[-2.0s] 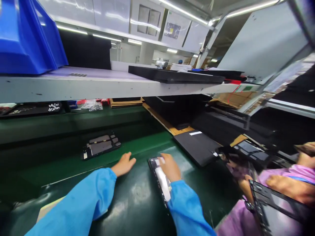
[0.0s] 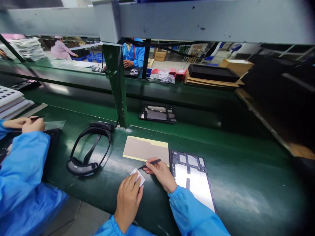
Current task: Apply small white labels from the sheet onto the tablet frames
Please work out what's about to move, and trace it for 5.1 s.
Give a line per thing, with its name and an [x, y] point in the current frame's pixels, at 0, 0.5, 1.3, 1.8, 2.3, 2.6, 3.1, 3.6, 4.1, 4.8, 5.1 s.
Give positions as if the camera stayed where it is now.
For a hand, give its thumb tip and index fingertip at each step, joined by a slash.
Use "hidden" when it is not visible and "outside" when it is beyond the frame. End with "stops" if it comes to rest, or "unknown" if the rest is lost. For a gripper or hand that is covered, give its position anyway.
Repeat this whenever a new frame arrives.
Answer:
black tablet frame with silver panel: [192, 180] [192, 180] [192, 180] [186, 178] [186, 175] [186, 176] [186, 174] stops
small white label sheet: [138, 177] [138, 176] [141, 163] stops
black tweezers: [150, 164] [149, 163] [183, 187] [213, 210] stops
left hand: [159, 180]/[163, 172] [159, 179]/[163, 172] [166, 186]/[168, 183] [202, 210]/[203, 196] [204, 210]/[205, 198] [204, 210]/[205, 198] [203, 209]/[204, 197] [204, 209]/[204, 198] [203, 209]/[204, 198] [210, 219]/[213, 219] [209, 219]/[214, 219]
right hand: [166, 158]/[167, 158] [165, 158]/[166, 157] [202, 181]/[198, 177] [239, 211]/[233, 209] [238, 216]/[234, 216] [236, 214]/[233, 216] stops

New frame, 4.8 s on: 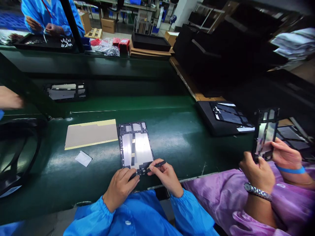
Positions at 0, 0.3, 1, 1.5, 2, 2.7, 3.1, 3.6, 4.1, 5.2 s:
black tablet frame with silver panel: [135, 148] [135, 148] [135, 157] [135, 157] [135, 157] [137, 150] stops
black tweezers: [156, 166] [156, 166] [152, 142] [101, 124] [108, 122] [160, 181] [159, 176] [152, 167] [153, 168] [160, 183]
left hand: [156, 173]/[159, 171] [156, 173]/[160, 171] [150, 164]/[152, 159] [131, 138]/[129, 130] [131, 137]/[129, 130] [153, 168]/[149, 152] [154, 168]/[149, 151] [154, 169]/[148, 150] [154, 168]/[149, 150] [152, 167]/[156, 168]
right hand: [169, 160]/[171, 162] [169, 160]/[171, 162] [166, 134]/[165, 133] [116, 116]/[122, 112] [123, 115]/[127, 112] [170, 171]/[172, 171] [170, 171]/[170, 168] [166, 165]/[166, 161] [166, 165]/[166, 163] [169, 174]/[170, 177]

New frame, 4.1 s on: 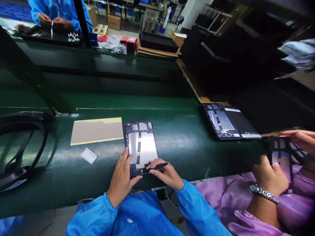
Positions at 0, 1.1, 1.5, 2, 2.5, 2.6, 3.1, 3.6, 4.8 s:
black tablet frame with silver panel: [141, 147] [142, 146] [142, 147] [141, 147] [142, 147] [142, 147] [142, 147] [143, 154] [143, 154]
black tweezers: [157, 167] [166, 183] [165, 185] [161, 176] [159, 174] [159, 174] [160, 177] [140, 134] [125, 120]
left hand: [158, 168]/[154, 150] [157, 166]/[161, 168] [157, 168]/[162, 168] [156, 169]/[156, 156] [156, 168]/[155, 155] [156, 168]/[155, 155] [156, 168]/[155, 155] [153, 161]/[156, 156] [133, 133]/[131, 125]
right hand: [171, 165]/[171, 163] [175, 175]/[177, 177] [174, 177]/[173, 179] [175, 171]/[173, 171] [173, 171]/[171, 171] [173, 171]/[171, 171] [172, 172]/[170, 172] [152, 129]/[154, 127] [141, 114]/[144, 111]

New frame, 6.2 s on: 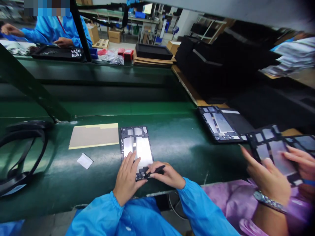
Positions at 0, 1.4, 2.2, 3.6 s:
black tweezers: [156, 170] [156, 173] [157, 171] [132, 104]
right hand: [171, 171]/[171, 168] [172, 173]/[171, 173] [173, 170]/[173, 169] [142, 102]/[144, 104]

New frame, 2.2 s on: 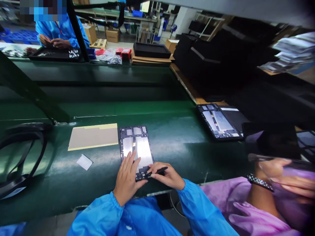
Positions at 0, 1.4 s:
black tweezers: [157, 171] [131, 104]
right hand: [173, 170]/[173, 169] [141, 102]/[143, 104]

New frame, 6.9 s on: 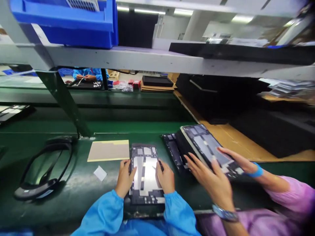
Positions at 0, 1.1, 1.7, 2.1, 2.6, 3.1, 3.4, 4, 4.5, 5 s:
small white label sheet: [100, 173] [104, 184] [107, 176] [111, 185] [109, 182] [114, 191] [116, 193] [116, 193] [119, 197] [119, 198]
black tweezers: hidden [121, 159] [122, 164] [130, 176] [128, 196] [134, 189] [138, 191] [131, 188] [142, 181] [140, 182]
left hand: [154, 162]/[153, 157] [122, 176]/[127, 168] [120, 173]/[126, 170] [122, 180]/[124, 172] [130, 173]/[133, 172] [138, 185]/[138, 176] [139, 187]/[140, 183] [138, 184]/[139, 181] [139, 186]/[141, 185] [139, 187]/[141, 187]

